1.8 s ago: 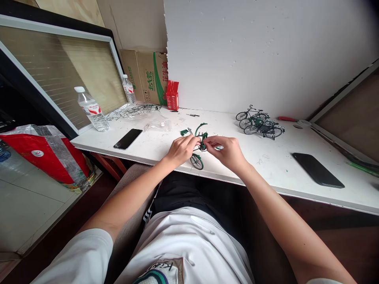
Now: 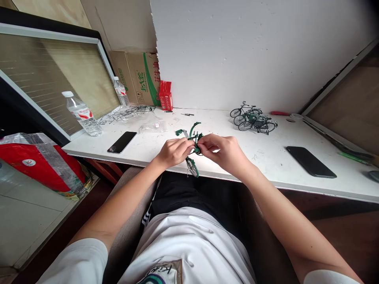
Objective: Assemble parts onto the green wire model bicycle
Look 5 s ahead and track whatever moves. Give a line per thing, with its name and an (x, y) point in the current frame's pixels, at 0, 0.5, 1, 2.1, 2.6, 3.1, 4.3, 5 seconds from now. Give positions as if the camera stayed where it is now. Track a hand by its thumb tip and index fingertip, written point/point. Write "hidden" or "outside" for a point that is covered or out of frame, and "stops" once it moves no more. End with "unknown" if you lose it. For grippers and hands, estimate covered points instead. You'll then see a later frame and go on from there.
green wire model bicycle: (194, 147) (196, 148) (196, 148) (196, 148) (199, 153) (198, 152) (199, 154) (197, 150)
left hand: (193, 148)/(194, 145) (194, 150)/(196, 148) (194, 151)/(197, 148) (194, 150)/(196, 150) (198, 155)/(198, 157) (197, 154)/(199, 153) (198, 155)/(200, 152) (196, 149)/(197, 147)
right hand: (201, 147)/(199, 147) (203, 147)/(200, 148) (202, 148)/(200, 150) (203, 145)/(200, 146) (208, 154)/(203, 154) (206, 153)/(203, 155) (208, 154)/(204, 154) (202, 144)/(201, 139)

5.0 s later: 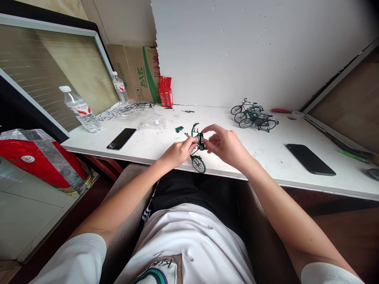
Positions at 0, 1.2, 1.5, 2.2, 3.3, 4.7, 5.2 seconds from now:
green wire model bicycle: (198, 147) (198, 145) (198, 145) (198, 144) (198, 142) (197, 138) (196, 137)
left hand: (196, 146)/(197, 144) (195, 146)/(197, 142) (195, 144)/(196, 142) (194, 145)/(197, 142) (203, 150)/(196, 141) (204, 144)/(197, 141) (202, 144)/(196, 143)
right hand: (203, 141)/(202, 135) (202, 143)/(203, 136) (203, 140)/(205, 134) (204, 138)/(206, 131) (205, 134)/(206, 126) (204, 133)/(210, 130) (203, 133)/(207, 132)

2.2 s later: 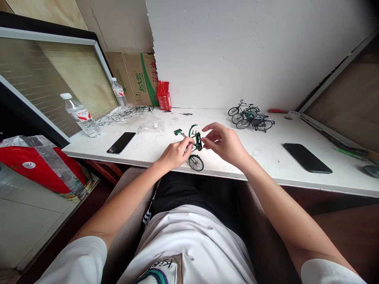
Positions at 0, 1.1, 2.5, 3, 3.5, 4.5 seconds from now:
green wire model bicycle: (195, 146) (195, 144) (194, 140) (193, 139) (192, 138) (190, 137)
left hand: (192, 147)/(195, 144) (200, 152)/(194, 143) (201, 146)/(195, 143) (200, 146)/(194, 145) (198, 146)/(192, 146) (195, 144)/(190, 144)
right hand: (201, 140)/(203, 134) (202, 136)/(202, 128) (201, 135)/(206, 132) (199, 136)/(204, 134) (201, 135)/(205, 132) (201, 135)/(209, 128)

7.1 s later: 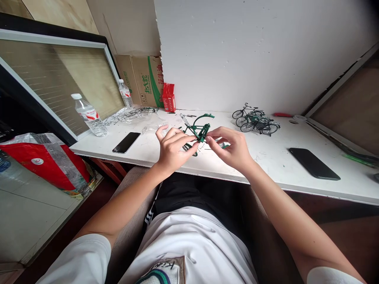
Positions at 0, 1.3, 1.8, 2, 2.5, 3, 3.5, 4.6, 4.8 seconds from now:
green wire model bicycle: (198, 134) (201, 135) (201, 134) (199, 132) (201, 137) (201, 134) (200, 140) (206, 144) (206, 143)
left hand: (197, 142)/(195, 141) (195, 144)/(197, 143) (197, 145)/(198, 141) (198, 144)/(198, 141) (201, 144)/(200, 144) (200, 141)/(185, 121) (206, 145)/(200, 143) (210, 150)/(204, 145) (209, 149)/(203, 146)
right hand: (206, 140)/(205, 140) (212, 141)/(213, 138) (214, 138)/(214, 134) (212, 138)/(212, 132) (209, 133)/(208, 135) (213, 131)/(212, 132) (211, 138)/(209, 137) (217, 142)/(215, 139) (216, 142)/(214, 140)

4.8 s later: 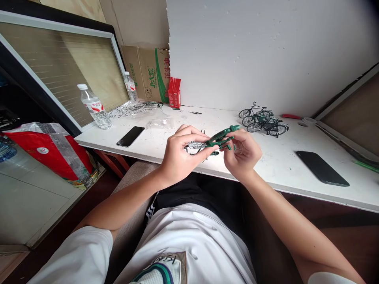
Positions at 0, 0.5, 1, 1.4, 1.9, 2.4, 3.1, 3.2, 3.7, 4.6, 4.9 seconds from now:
green wire model bicycle: (214, 141) (208, 137) (205, 142) (204, 142) (200, 146) (199, 146) (197, 148) (197, 148) (197, 149) (209, 130) (207, 133)
left hand: (218, 147)/(212, 144) (219, 145)/(210, 134) (221, 149)/(216, 142) (216, 149)/(213, 140) (211, 150)/(211, 145) (209, 152)/(209, 151) (205, 153)/(206, 152) (205, 153)/(207, 152) (204, 154)/(206, 154) (204, 141)/(200, 141) (219, 163)/(216, 153)
right hand: (225, 141)/(223, 138) (221, 140)/(221, 137) (217, 138)/(214, 137) (215, 137)/(214, 136) (210, 139)/(213, 135) (212, 136)/(216, 135) (215, 141)/(218, 134) (214, 141)/(217, 133) (207, 142)/(210, 137) (219, 132)/(232, 125) (217, 135)/(221, 127)

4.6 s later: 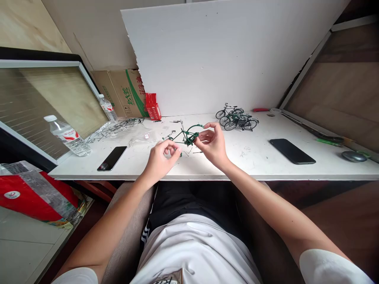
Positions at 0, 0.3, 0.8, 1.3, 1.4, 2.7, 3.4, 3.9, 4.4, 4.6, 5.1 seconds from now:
green wire model bicycle: (185, 138) (185, 140) (178, 143) (174, 145) (174, 145) (171, 143) (167, 143) stops
left hand: (182, 150)/(179, 150) (199, 168)/(197, 158) (183, 150)/(179, 143) (184, 152)/(180, 146) (184, 151)/(179, 146) (172, 144)/(170, 142) stops
right hand: (194, 138)/(204, 129) (194, 140)/(197, 133) (188, 146)/(188, 146) (185, 150)/(187, 153) (185, 150)/(186, 154) (194, 150)/(197, 149) (194, 151)/(197, 150) (199, 144)/(200, 141) (201, 145)/(204, 140) (201, 143)/(203, 137) (198, 140)/(202, 139)

